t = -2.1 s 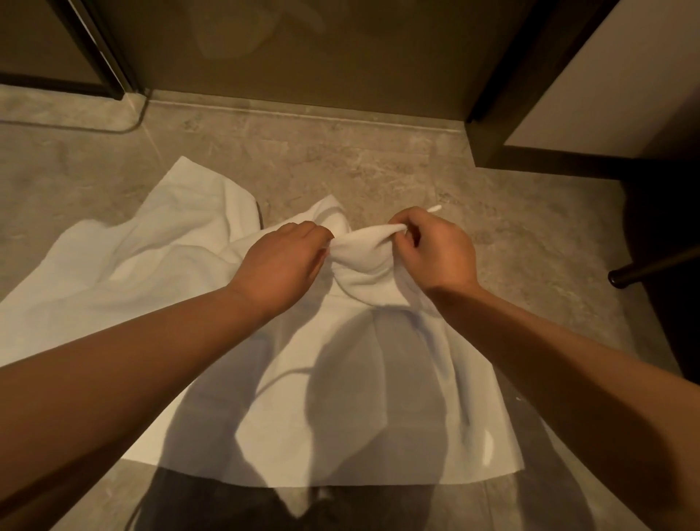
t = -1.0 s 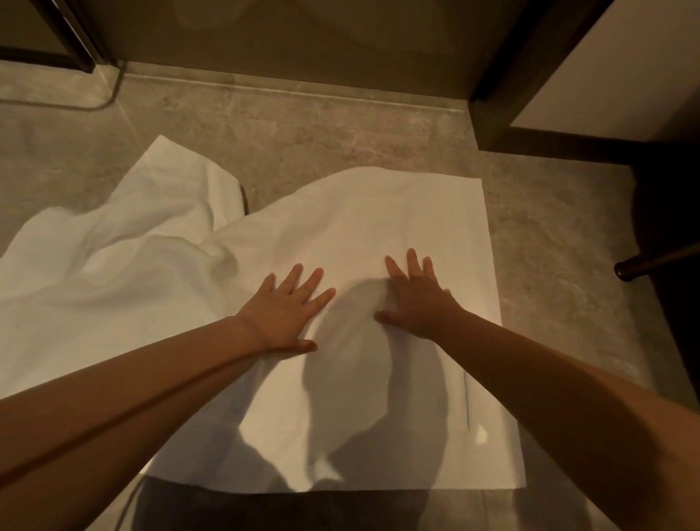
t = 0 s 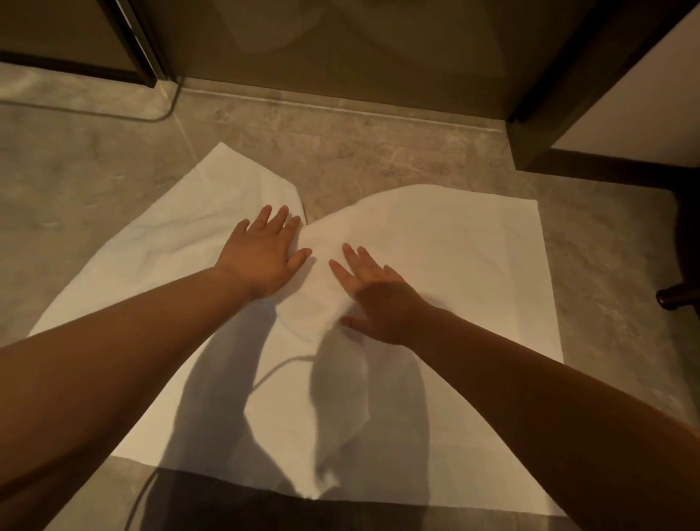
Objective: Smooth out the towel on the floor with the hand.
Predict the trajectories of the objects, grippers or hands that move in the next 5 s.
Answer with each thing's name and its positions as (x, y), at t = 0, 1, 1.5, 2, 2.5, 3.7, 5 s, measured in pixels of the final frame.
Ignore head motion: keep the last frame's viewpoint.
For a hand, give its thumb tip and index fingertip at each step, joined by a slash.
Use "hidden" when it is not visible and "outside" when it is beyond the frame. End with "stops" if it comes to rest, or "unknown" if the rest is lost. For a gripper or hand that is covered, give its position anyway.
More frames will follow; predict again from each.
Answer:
white towel: (312, 323) (289, 323) (294, 327) (293, 323) (294, 310) (313, 319) (320, 329)
left hand: (308, 248)/(296, 212) (251, 245)/(244, 214) (261, 274)/(241, 226) (260, 270)/(254, 227) (261, 272)/(255, 229) (266, 324)/(267, 281) (104, 442)/(95, 385)
right hand: (339, 317)/(334, 257) (331, 343)/(331, 285) (326, 351)/(326, 290) (311, 294)/(319, 246) (299, 260)/(319, 208) (331, 316)/(351, 270) (166, 448)/(176, 373)

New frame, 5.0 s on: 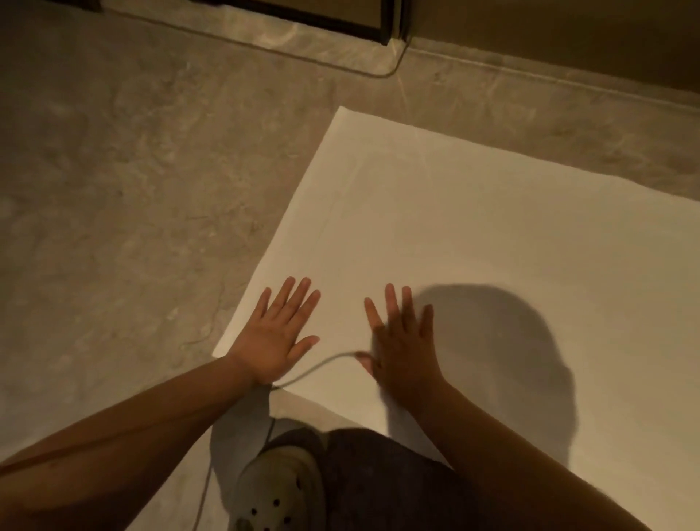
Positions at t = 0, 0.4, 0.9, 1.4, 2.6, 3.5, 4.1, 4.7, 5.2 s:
white towel: (514, 301) (514, 295) (485, 267) (524, 278) (512, 309) (523, 299) (527, 276) (531, 256) (534, 253)
left hand: (315, 333)/(312, 290) (365, 328)/(368, 283) (555, 396)/(576, 359) (627, 477)/(667, 443) (454, 336)/(460, 275) (441, 342)/(460, 276) (446, 317)/(467, 252) (453, 299)/(475, 236) (453, 295)/(475, 232)
right hand: (354, 356)/(370, 300) (366, 339)/(379, 291) (595, 405)/(644, 383) outside (600, 393)/(627, 320) (547, 385)/(586, 314) (554, 358)/(590, 289) (560, 339)/(595, 271) (560, 333)/(596, 268)

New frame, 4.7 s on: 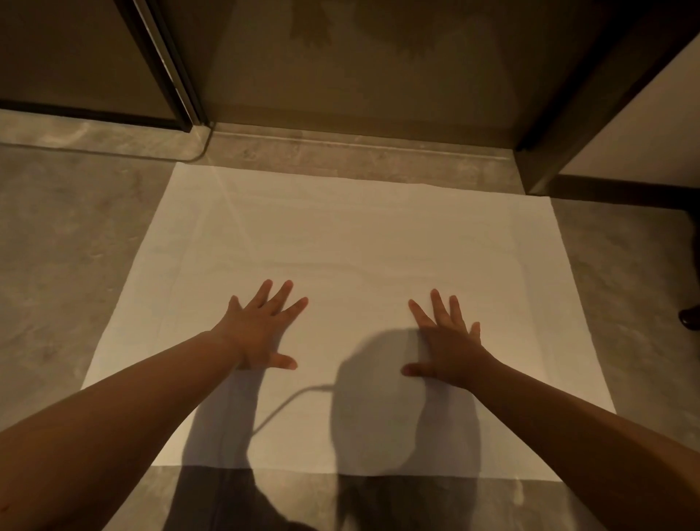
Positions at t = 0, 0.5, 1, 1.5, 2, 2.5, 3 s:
left hand: (297, 363)/(305, 295) (296, 359)/(304, 291) (296, 361)/(302, 292) (294, 365)/(288, 293) (294, 365)/(279, 291) (295, 345)/(279, 288) (295, 346)/(278, 290)
right hand: (398, 370)/(411, 299) (397, 365)/(412, 295) (397, 366)/(411, 296) (397, 368)/(411, 298) (389, 366)/(410, 298) (405, 347)/(437, 291) (406, 347)/(438, 290)

